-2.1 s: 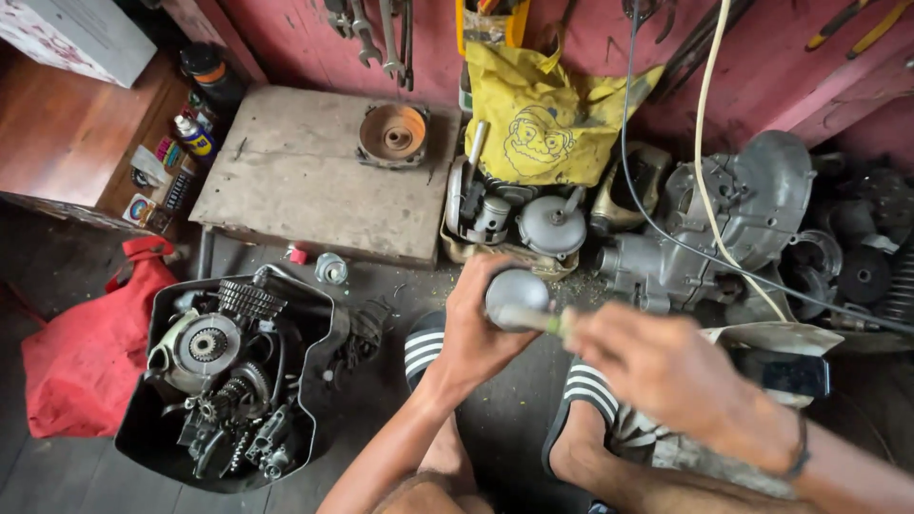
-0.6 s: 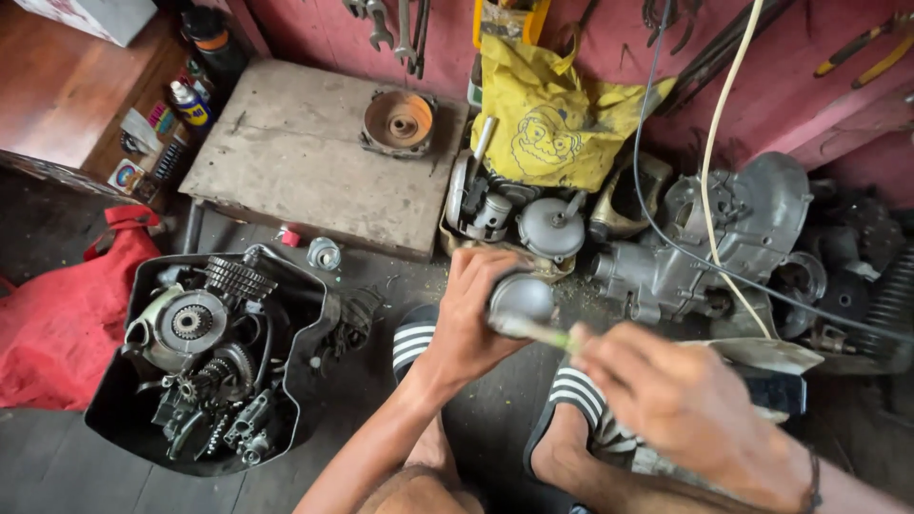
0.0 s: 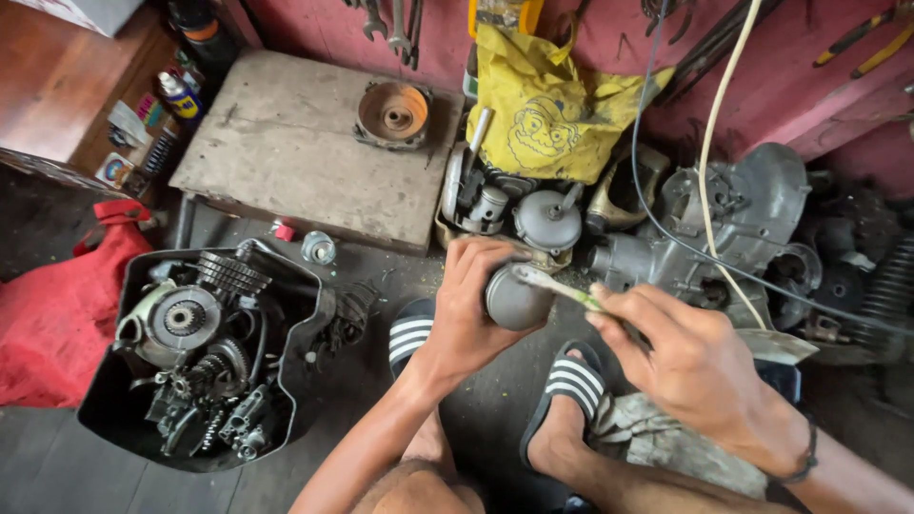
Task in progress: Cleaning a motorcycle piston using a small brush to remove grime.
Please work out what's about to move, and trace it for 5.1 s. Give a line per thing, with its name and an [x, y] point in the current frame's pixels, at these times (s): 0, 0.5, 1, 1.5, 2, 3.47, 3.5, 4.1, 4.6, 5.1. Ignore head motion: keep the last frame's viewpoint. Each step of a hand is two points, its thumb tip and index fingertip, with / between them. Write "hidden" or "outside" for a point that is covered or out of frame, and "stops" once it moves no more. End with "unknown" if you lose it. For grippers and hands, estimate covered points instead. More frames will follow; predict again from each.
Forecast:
green and white toothbrush: [577, 294] [573, 297] [571, 312] [552, 328] [542, 333] [569, 316] [574, 309] [552, 336] [550, 327] [593, 313]
left hand: [542, 313]/[525, 254] [544, 312]/[520, 255] [542, 319]/[524, 252] [549, 328]/[527, 259] [551, 326]/[522, 268] [549, 330]/[526, 266] [546, 330]/[525, 265] [552, 325]/[526, 270] [549, 322]/[524, 268] [557, 333]/[540, 272]
right hand: [603, 323]/[597, 297] [592, 327]/[596, 312] [595, 342]/[588, 325] [579, 355]/[571, 334] [575, 361]/[564, 335] [590, 352]/[586, 327] [598, 343]/[595, 317] [577, 368]/[569, 343] [576, 359]/[572, 333] [613, 348]/[610, 318]

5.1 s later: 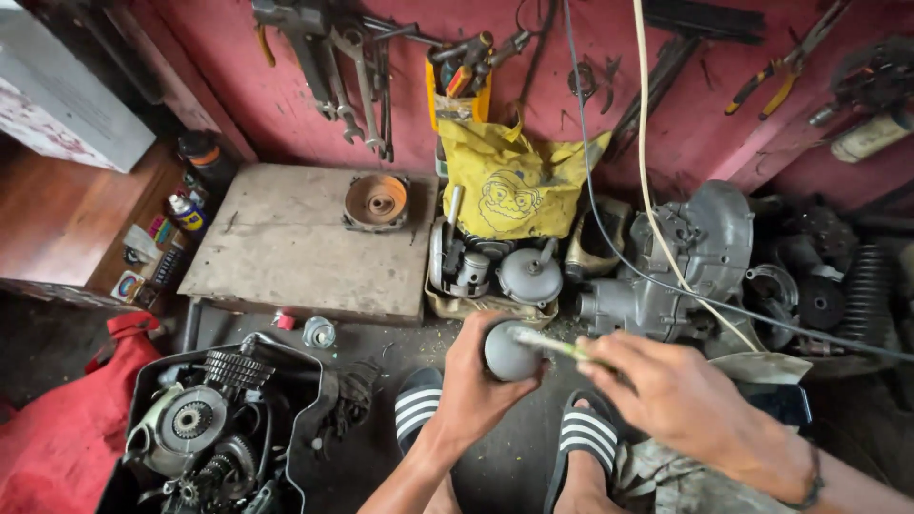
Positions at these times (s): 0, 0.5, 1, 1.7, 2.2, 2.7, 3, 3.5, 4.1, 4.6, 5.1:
gray metal piston: [513, 350] [509, 359] [474, 380] [490, 335] [477, 368] [468, 379] [455, 374] [449, 375] [453, 378] [463, 377] [463, 379]
green and white toothbrush: [568, 350] [564, 363] [524, 396] [569, 347] [542, 342] [529, 389] [522, 367] [524, 342] [522, 366] [539, 340] [530, 383]
left hand: [542, 373]/[516, 319] [538, 388]/[514, 326] [503, 405]/[477, 347] [499, 374]/[500, 305] [493, 397]/[483, 336] [475, 418]/[474, 355] [471, 406]/[461, 347] [465, 407]/[455, 343] [468, 413]/[460, 347] [474, 416]/[466, 343] [475, 419]/[473, 351]
right hand: [592, 380]/[584, 352] [592, 397]/[588, 376] [564, 429]/[546, 402] [604, 382]/[589, 354] [570, 367]/[561, 340] [556, 392]/[548, 384] [555, 377]/[545, 368] [568, 358]/[551, 347] [561, 382]/[545, 368] [573, 354]/[563, 348] [572, 391]/[557, 390]

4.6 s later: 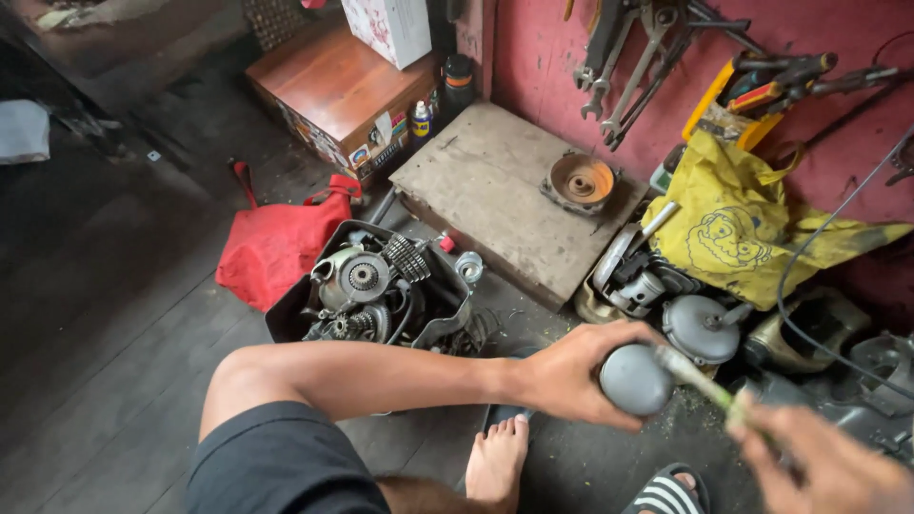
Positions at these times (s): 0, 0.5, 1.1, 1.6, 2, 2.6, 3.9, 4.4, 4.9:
gray metal piston: [636, 380] [638, 382] [643, 379] [657, 378] [657, 376] [669, 386] [683, 418] [689, 437] [683, 423]
green and white toothbrush: [718, 395] [688, 429] [711, 408] [729, 433] [755, 425] [737, 426] [784, 500] [729, 479] [757, 464]
left hand: [627, 421]/[658, 352] [630, 424]/[666, 362] [643, 418]/[677, 356] [655, 419]/[695, 363] [658, 412]/[698, 359] [666, 423]/[709, 371] [667, 460]/[736, 414] [675, 471]/[738, 426] [673, 462]/[731, 412]
right hand: [753, 432]/[746, 419] [737, 466]/[721, 454] [749, 466]/[738, 427] [770, 487]/[758, 446] [789, 482]/[787, 451] [766, 472]/[770, 461] outside outside/[771, 509] outside/[787, 471]

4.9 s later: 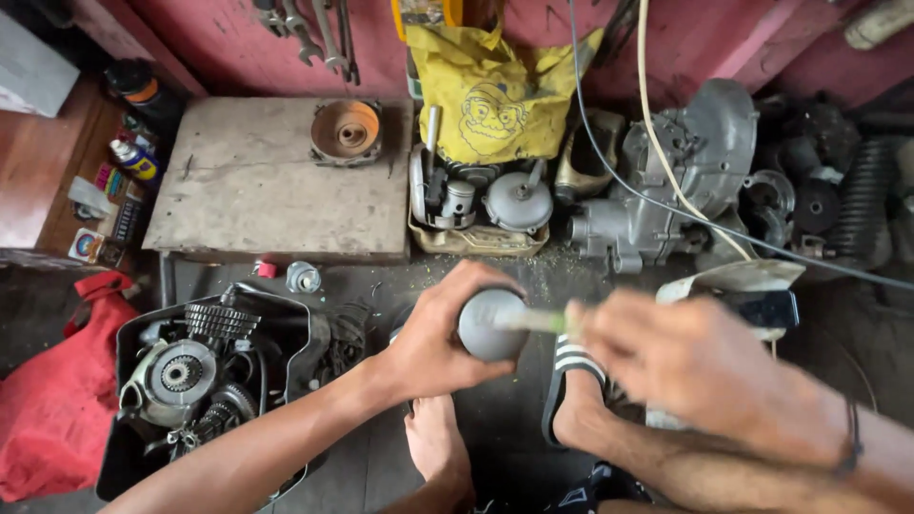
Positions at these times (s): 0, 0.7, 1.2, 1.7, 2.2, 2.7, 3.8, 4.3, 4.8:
gray metal piston: [494, 324] [475, 317] [402, 326] [362, 331] [368, 316] [368, 316] [400, 310] [434, 304] [483, 326]
green and white toothbrush: [553, 321] [534, 323] [473, 298] [451, 301] [431, 315] [431, 333] [470, 285] [518, 286] [535, 356]
left hand: [507, 358]/[517, 293] [490, 349]/[494, 284] [425, 354]/[405, 286] [387, 358]/[361, 295] [392, 348]/[369, 279] [391, 347]/[369, 284] [422, 341]/[403, 273] [453, 337]/[441, 262] [496, 366]/[502, 292]
right hand: [594, 340]/[572, 312] [578, 344]/[562, 325] [518, 324]/[493, 302] [497, 321]/[483, 312] [481, 321]/[447, 297] [483, 336]/[450, 316] [517, 300]/[491, 284] [556, 302]/[548, 297] [593, 384]/[563, 350]

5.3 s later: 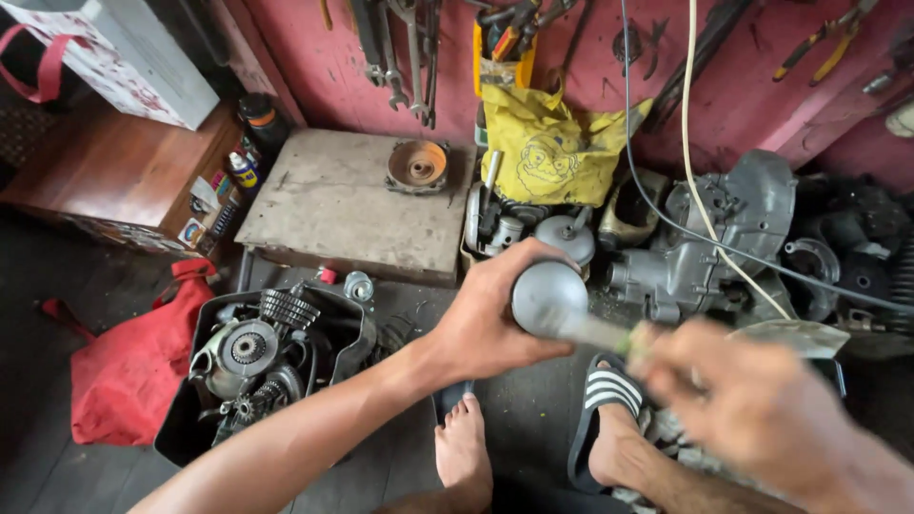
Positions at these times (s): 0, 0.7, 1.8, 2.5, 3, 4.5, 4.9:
gray metal piston: [550, 300] [621, 293] [606, 377] [589, 386] [591, 390] [550, 368] [537, 358]
green and white toothbrush: [617, 338] [658, 357] [652, 338] [625, 338] [627, 348] [612, 375] [590, 366]
left hand: [563, 346]/[568, 264] [631, 342]/[649, 259] [622, 409]/[629, 346] [607, 417]/[606, 355] [603, 420]/[608, 360] [574, 407]/[572, 336] [565, 392]/[555, 324]
right hand: [656, 376]/[646, 362] [691, 386]/[682, 352] [673, 290]/[697, 316] [625, 278]/[663, 302] [621, 297]/[657, 315] [618, 345]/[651, 354] [620, 424]/[588, 346]

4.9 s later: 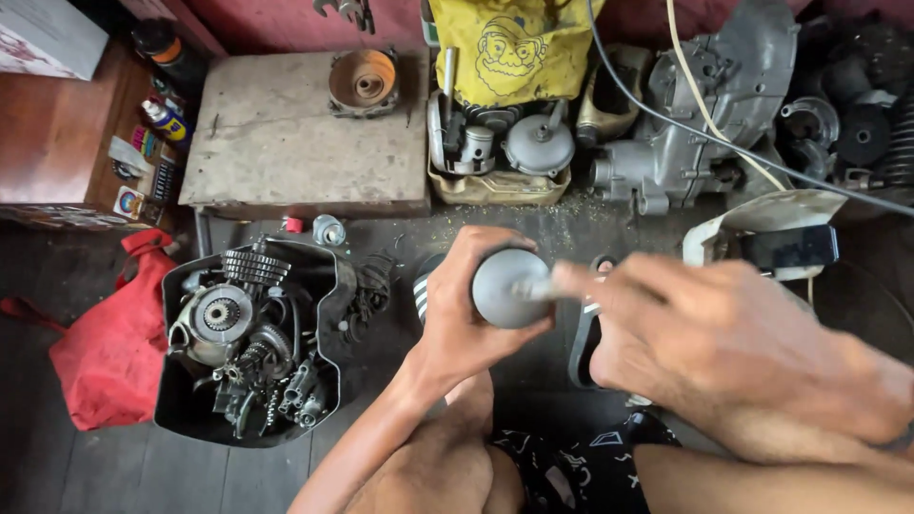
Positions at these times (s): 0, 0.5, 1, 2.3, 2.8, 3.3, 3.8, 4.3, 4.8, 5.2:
gray metal piston: [511, 288] [525, 307] [534, 314] [525, 319] [515, 311] [512, 312] [523, 315] [533, 308] [544, 292] [542, 297]
green and white toothbrush: [568, 288] [595, 323] [588, 334] [605, 323] [605, 314] [605, 329] [614, 323] [603, 325] [614, 319] [601, 319]
left hand: [546, 318]/[526, 248] [559, 336]/[547, 269] [562, 339]/[558, 279] [563, 355]/[561, 258] [553, 351]/[544, 262] [554, 363]/[516, 209] [556, 358]/[554, 281] [557, 355]/[560, 275] [558, 338]/[573, 260] [568, 331]/[565, 268]
right hand: [606, 344]/[563, 268] [600, 371]/[541, 325] [617, 359]/[539, 336] [611, 378]/[552, 326] [607, 371]/[550, 320] [614, 381]/[544, 336] [611, 373]/[553, 327] [626, 368]/[556, 319] [623, 366]/[553, 308] [610, 372]/[541, 313]

